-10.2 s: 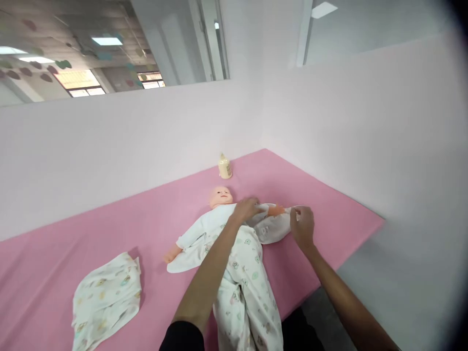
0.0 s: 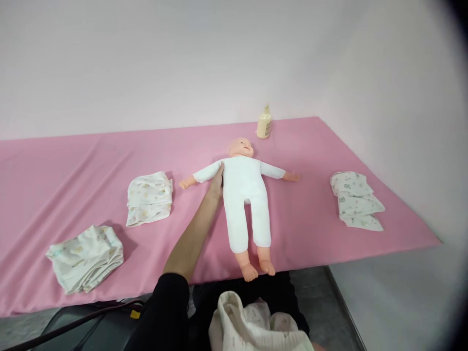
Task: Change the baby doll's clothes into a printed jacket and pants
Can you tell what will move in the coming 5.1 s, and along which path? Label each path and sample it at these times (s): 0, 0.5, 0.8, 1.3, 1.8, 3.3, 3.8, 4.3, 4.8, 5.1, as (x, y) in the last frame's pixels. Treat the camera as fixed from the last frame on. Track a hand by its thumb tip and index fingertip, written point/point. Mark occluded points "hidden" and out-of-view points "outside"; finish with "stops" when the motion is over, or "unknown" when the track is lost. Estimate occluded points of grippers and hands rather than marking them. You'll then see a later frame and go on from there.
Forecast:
baby doll with white body: (244, 185) (233, 184) stops
green-patterned white baby pants: hidden (289, 282) (283, 258) (272, 211) (268, 178) (277, 218) (323, 136) (325, 160) stops
left hand: (225, 159)/(237, 166) (219, 178)/(220, 182) (228, 211)/(232, 203) (235, 177)/(240, 175) (246, 108)/(242, 110) (300, 186)/(279, 202) (223, 178)/(229, 184) (161, 195)/(160, 194) (151, 209)/(145, 197) (146, 207)/(140, 194)

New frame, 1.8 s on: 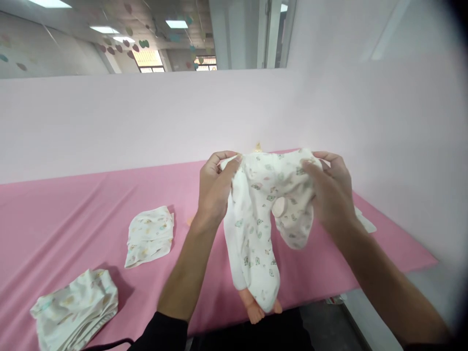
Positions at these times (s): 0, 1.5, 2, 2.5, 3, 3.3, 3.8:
green-patterned white baby pants: (265, 210) (277, 246) (308, 167) (315, 186) stops
yellow-patterned white baby jacket: (151, 235) (151, 235) (151, 235) (151, 235) (151, 231) (153, 233) (147, 218)
left hand: (243, 160)/(240, 160) (291, 215)/(276, 230) (227, 212)/(232, 216) (166, 232)/(164, 230) (153, 247)/(148, 234) (148, 246)/(143, 232) (135, 219)/(140, 215)
right hand: (302, 165)/(305, 157) (265, 247)/(265, 238) (316, 169)/(313, 169) (309, 192)/(322, 189) (294, 210)/(301, 203) (293, 213)/(299, 206) (282, 208)/(283, 203)

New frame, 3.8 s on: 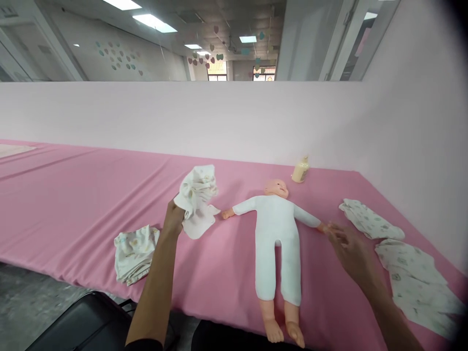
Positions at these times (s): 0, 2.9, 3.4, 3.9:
yellow-patterned white baby jacket: (197, 198) (193, 216) (218, 214) (220, 206)
right hand: (327, 230)/(327, 225) (251, 180)/(245, 181) (237, 199)/(242, 196) (245, 189)/(244, 191)

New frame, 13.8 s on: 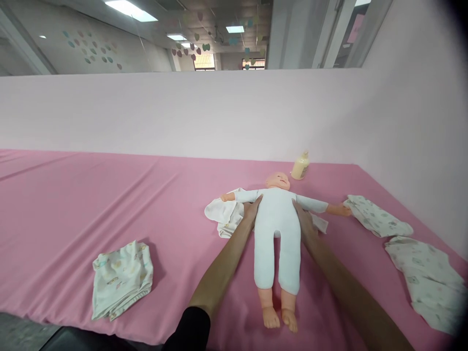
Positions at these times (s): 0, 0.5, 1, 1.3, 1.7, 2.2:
yellow-patterned white baby jacket: (228, 214) (237, 214) (236, 220) (236, 216) (236, 208) (244, 203)

